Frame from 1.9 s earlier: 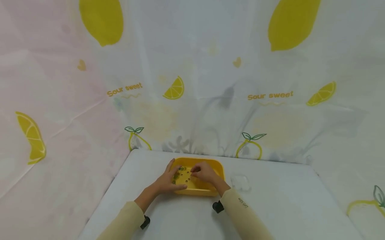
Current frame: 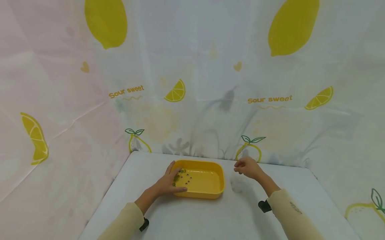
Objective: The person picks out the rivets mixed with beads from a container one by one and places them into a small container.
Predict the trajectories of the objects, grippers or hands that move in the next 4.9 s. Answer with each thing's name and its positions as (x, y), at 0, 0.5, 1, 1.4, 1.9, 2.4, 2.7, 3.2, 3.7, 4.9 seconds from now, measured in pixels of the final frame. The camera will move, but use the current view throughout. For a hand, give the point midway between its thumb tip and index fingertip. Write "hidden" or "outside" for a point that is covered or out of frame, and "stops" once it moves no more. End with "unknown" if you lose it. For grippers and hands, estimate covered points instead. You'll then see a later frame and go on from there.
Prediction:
small metal rivet: (235, 170) (240, 174) (240, 175) (239, 176) (239, 176) (239, 177) (237, 176) (236, 176) hidden hidden
right hand: (232, 170) (237, 174) (237, 176) (237, 177) (237, 178) (236, 177) (235, 177) (234, 177) (237, 167) (229, 167)

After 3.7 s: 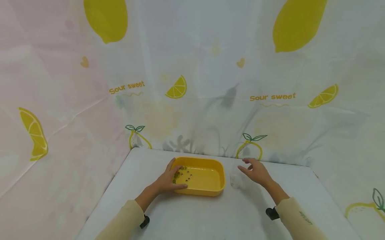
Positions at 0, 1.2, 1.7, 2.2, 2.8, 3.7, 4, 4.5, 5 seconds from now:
right hand: (238, 166) (230, 165) (221, 166) (215, 167) (209, 167) (198, 169) (191, 170) (186, 171) (182, 178)

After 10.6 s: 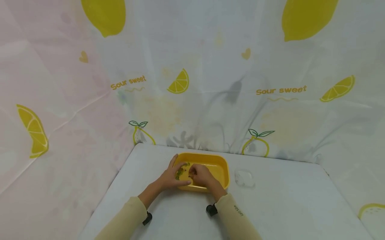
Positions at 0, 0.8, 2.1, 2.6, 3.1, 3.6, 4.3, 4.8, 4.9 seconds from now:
small metal rivet: (189, 176) (191, 174) (225, 154) (239, 155) (251, 163) (251, 171) (249, 172) hidden hidden
right hand: (187, 176) (188, 175) (222, 153) (236, 154) (247, 161) (249, 169) (246, 171) (250, 157) (252, 155)

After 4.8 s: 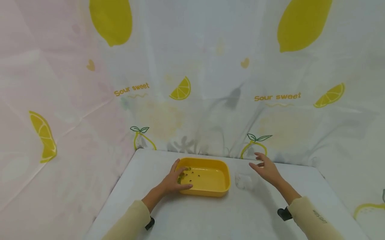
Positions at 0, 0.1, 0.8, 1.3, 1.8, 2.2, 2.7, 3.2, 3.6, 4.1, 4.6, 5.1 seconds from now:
right hand: (249, 160) (251, 158) (257, 168) (256, 169) (255, 170) (255, 172) (255, 169) (247, 170) (237, 171) (221, 171) (206, 168) (195, 170)

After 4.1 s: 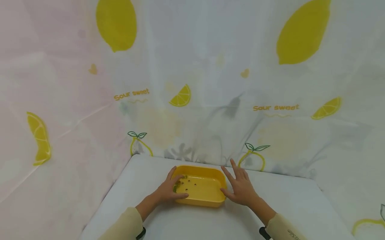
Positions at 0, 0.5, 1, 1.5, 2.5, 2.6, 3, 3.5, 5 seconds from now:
right hand: (219, 179) (204, 175) (192, 177) (181, 188) (182, 192) stops

